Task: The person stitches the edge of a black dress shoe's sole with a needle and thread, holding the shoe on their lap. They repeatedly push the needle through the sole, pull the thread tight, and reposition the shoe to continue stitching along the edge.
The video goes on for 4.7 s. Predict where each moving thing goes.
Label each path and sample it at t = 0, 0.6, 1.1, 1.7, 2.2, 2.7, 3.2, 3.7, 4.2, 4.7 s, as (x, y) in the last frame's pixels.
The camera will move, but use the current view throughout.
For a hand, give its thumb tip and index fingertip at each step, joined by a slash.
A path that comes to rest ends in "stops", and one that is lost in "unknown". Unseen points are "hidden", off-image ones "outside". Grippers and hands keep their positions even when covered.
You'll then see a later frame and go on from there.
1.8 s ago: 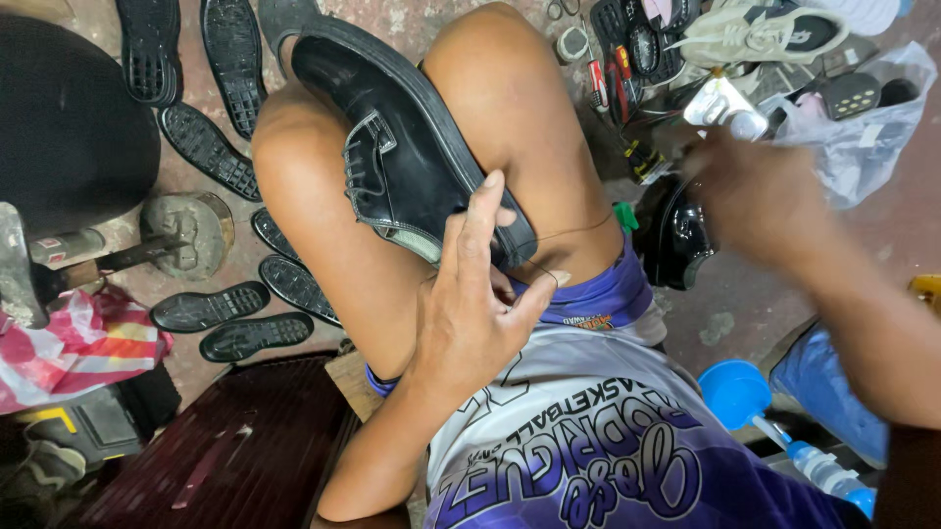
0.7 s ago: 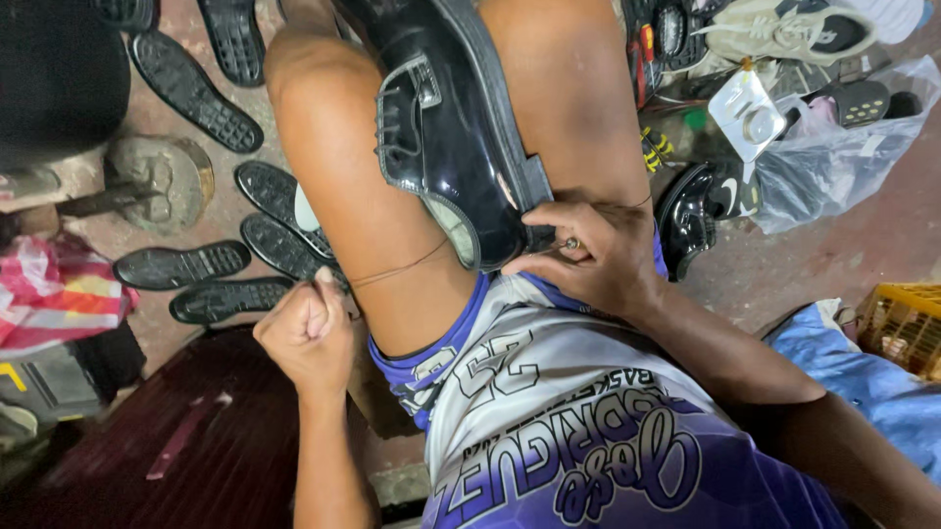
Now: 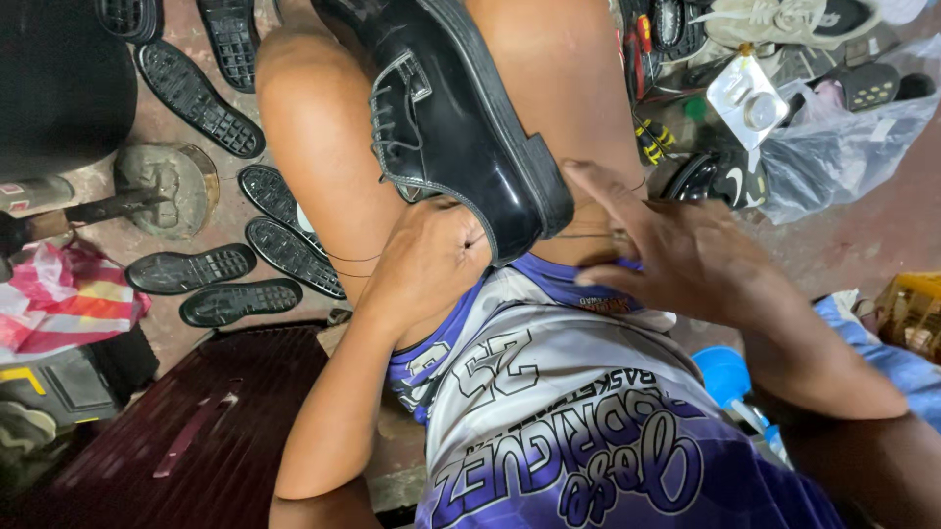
black dress shoe: (448, 115) (444, 129) (422, 104) (412, 125) (419, 145) (422, 140) (424, 138) (431, 138) (449, 119) (473, 98)
stitching awl with brass-colored handle: (617, 235) (649, 222) (526, 215) (525, 128) (580, 247) (559, 232) (544, 226) (568, 215) (586, 194) (609, 181)
thin black thread: (353, 260) (358, 260) (347, 263) (331, 271) (339, 285) (345, 283) (355, 278) (359, 267) hidden hidden
left hand: (483, 238)/(465, 243) (478, 247)/(467, 240) (486, 234)/(479, 242) (451, 239)/(442, 239) (478, 242)/(466, 240) (490, 232)/(481, 222) (490, 223)/(472, 236) (495, 231)/(471, 222) (509, 211)/(497, 188) (531, 193)/(524, 168)
right hand: (594, 282)/(590, 168) (606, 219)/(614, 234) (481, 205)/(529, 221) (503, 150)/(516, 180) (589, 250)/(550, 227) (592, 255)/(556, 222) (566, 229)/(546, 221) (583, 216)/(561, 209) (609, 194)/(582, 191) (650, 192)/(612, 176)

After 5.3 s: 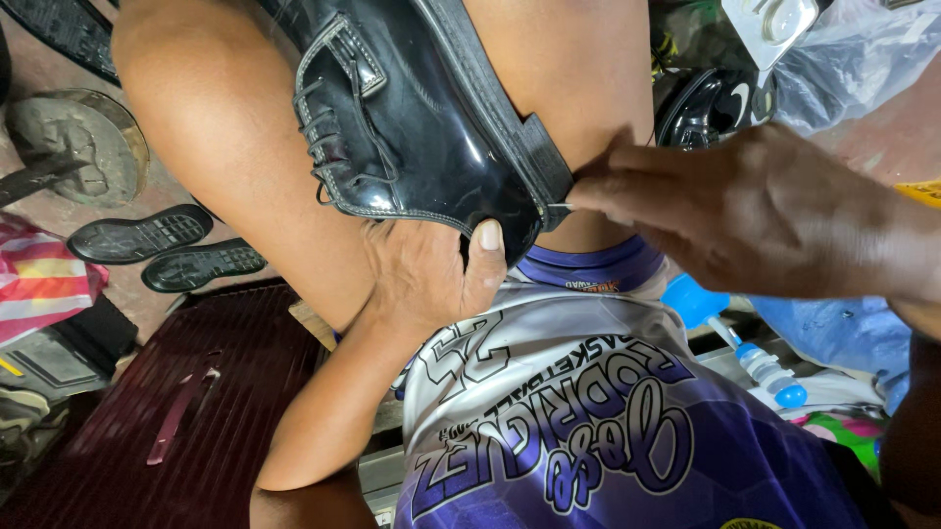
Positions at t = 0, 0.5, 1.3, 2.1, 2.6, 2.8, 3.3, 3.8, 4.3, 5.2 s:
black dress shoe: (407, 103) (399, 100) (417, 97) (415, 116) (360, 102) (330, 112) (330, 92) (327, 86) (308, 133) (346, 126)
stitching awl with brass-colored handle: (573, 206) (571, 193) hidden (587, 172) (552, 191) (537, 203) (488, 225) (599, 162) (641, 191) (570, 256)
thin black thread: hidden hidden hidden hidden hidden hidden hidden (538, 165) (565, 197) (491, 299)
left hand: (491, 226)/(481, 175) (485, 219)/(482, 170) (489, 213)/(487, 143) (347, 309)/(344, 294) (318, 311)/(350, 321) (390, 250)/(395, 235) (417, 238)/(399, 248) (410, 230)/(408, 220) (549, 263)/(537, 244) (516, 288)/(457, 183)
right hand: (648, 216)/(589, 185) (586, 197)/(595, 190) (531, 227)/(556, 200) (557, 190)/(566, 177) (515, 209)/(531, 191) (510, 216)/(517, 202) (525, 235)/(508, 217) (546, 197)/(638, 140) (588, 207)/(662, 184) (529, 283)/(524, 263)

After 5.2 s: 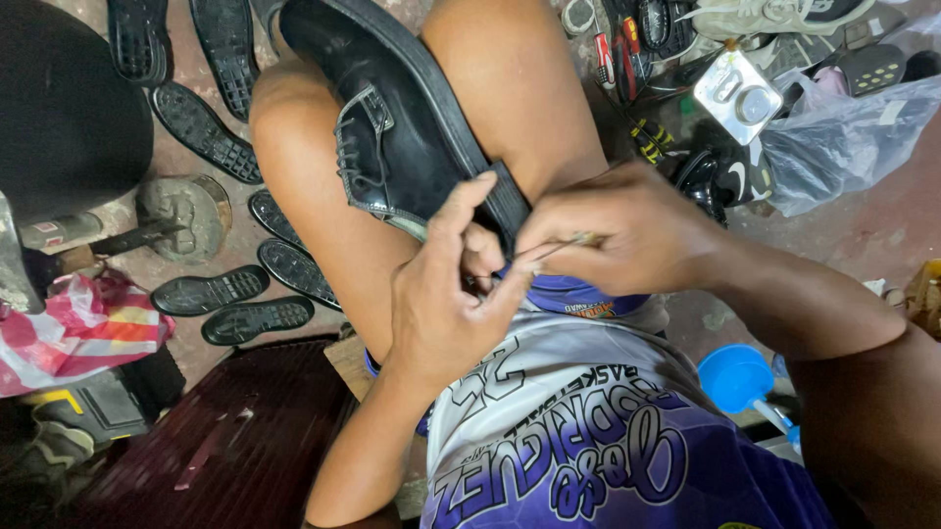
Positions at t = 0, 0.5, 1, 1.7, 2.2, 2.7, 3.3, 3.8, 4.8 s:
black dress shoe: (407, 129) (418, 111) (409, 115) (411, 140) (403, 144) (407, 144) (413, 143) (417, 145) (424, 158)
stitching awl with brass-colored handle: (573, 241) (534, 201) (542, 218) (552, 240) (529, 243) (572, 237) (549, 231) (535, 245) (545, 249)
thin black thread: (507, 273) (549, 266) (581, 203) (585, 198) (383, 284) (330, 278) (347, 278) stops
left hand: (530, 269)/(480, 170) (562, 273)/(499, 171) (563, 269)/(485, 155) (449, 247)/(433, 258) (309, 287)/(295, 331) (448, 253)/(445, 248) (453, 246)/(449, 235) (460, 249)/(458, 231) (462, 249)/(461, 223)
right hand: (541, 264)/(536, 247) (556, 233)/(551, 200) (894, 69)/(875, 18) (515, 298)/(515, 211) (477, 275)/(488, 224) (557, 292)/(553, 178) (551, 242)/(556, 232) (545, 255)/(557, 253) (561, 252)/(542, 266)

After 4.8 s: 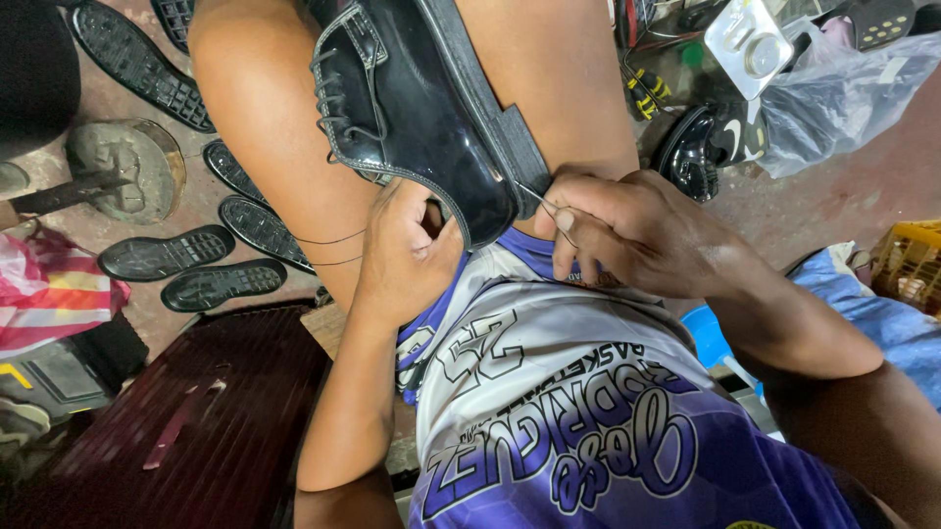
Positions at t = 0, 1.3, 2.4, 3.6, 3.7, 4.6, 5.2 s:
black dress shoe: (415, 100) (421, 113) (423, 106) (422, 106) (417, 109) (418, 127) (423, 133)
stitching awl with brass-colored handle: (556, 215) (585, 230) (571, 216) (558, 201) (557, 198) (578, 163) (620, 150)
left hand: (459, 213)/(459, 182) (515, 198)/(470, 172) (509, 192)/(507, 188) (503, 197)/(504, 192) (501, 195)/(502, 191) (459, 226)/(466, 228) (445, 217)/(440, 221)
right hand: (574, 218)/(552, 233) (562, 232)/(582, 222) (574, 225)/(557, 205) (573, 208)/(554, 200) (577, 201)/(562, 194) (570, 209)/(594, 189) (626, 136)/(621, 162)

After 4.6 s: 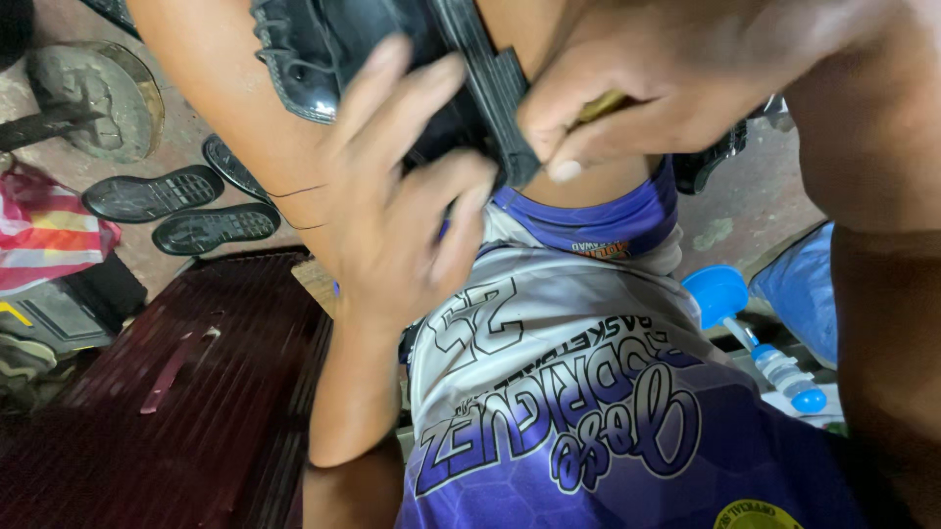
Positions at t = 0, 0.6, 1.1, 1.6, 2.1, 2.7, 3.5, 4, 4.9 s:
black dress shoe: (390, 59) (399, 67) (404, 65) (397, 44) (401, 41) outside (356, 21) (374, 5) (396, 31)
stitching awl with brass-colored handle: (591, 109) (645, 98) (642, 77) (627, 109) (610, 100) (519, 53) outside (648, 168) (567, 146)
thin black thread: (298, 193) (281, 196) (349, 196) (302, 215) (308, 207) (274, 213) (271, 245) (289, 238) (299, 229)
left hand: (446, 185)/(453, 187) (430, 173)/(424, 177) (255, 206)/(261, 192) (442, 176)/(429, 183) (448, 174)/(433, 177) (435, 143)/(423, 161) (437, 206)/(426, 190) (488, 142)/(479, 157) (477, 144)/(477, 147)
right hand: (578, 165)/(607, 141) (655, 79)/(644, 113) (641, 28)/(637, 90) (624, 64)/(625, 121) (578, 100)/(590, 139) (451, 35)/(496, 53) outside (621, 159)/(576, 131) (622, 147)/(590, 142)

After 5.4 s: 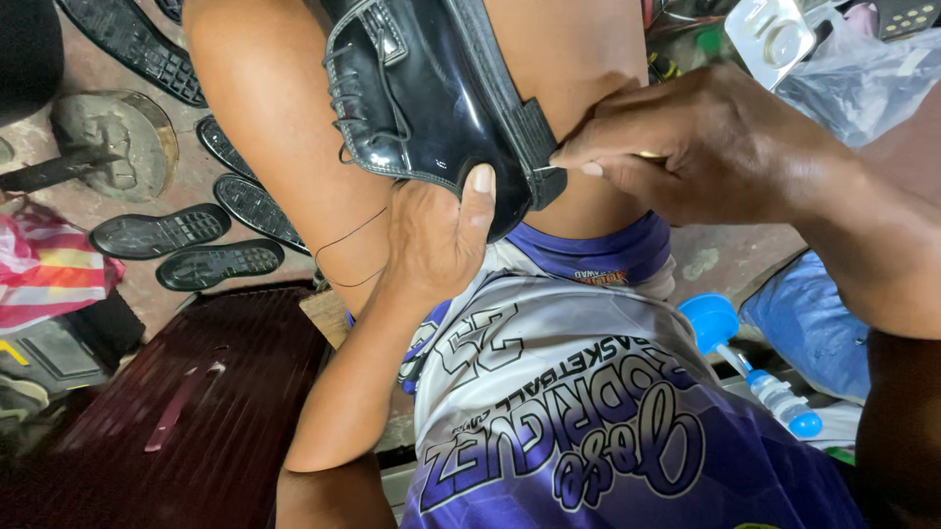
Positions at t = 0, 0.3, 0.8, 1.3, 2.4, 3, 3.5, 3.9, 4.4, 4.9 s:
black dress shoe: (434, 91) (431, 83) (429, 84) (444, 107) (416, 79) (421, 84) (421, 77) (406, 75) (413, 52) (423, 55)
stitching awl with brass-colored handle: (595, 159) (579, 153) (539, 158) (590, 154) (552, 179) (566, 163) (577, 151) (698, 122) (669, 145) (642, 167)
thin black thread: (344, 237) (347, 222) (342, 228) (386, 264) hidden hidden hidden (594, 149) (595, 161) (587, 169)
left hand: (484, 174)/(487, 142) (499, 165)/(496, 125) (492, 158)/(480, 97) (298, 262)/(309, 282) (458, 203)/(450, 210) (458, 210)/(439, 234) (466, 212)/(448, 232) (456, 225)/(436, 211) (552, 181)/(553, 170) (534, 244)/(535, 214)
right hand: (602, 166)/(566, 159) (584, 147)/(568, 149) (545, 148)/(571, 150) (555, 167)/(576, 151) (560, 197)/(563, 173) (570, 194)/(554, 170) (561, 179)/(614, 125) (648, 150)/(739, 108) (593, 228)/(622, 172) (601, 179)/(649, 164)

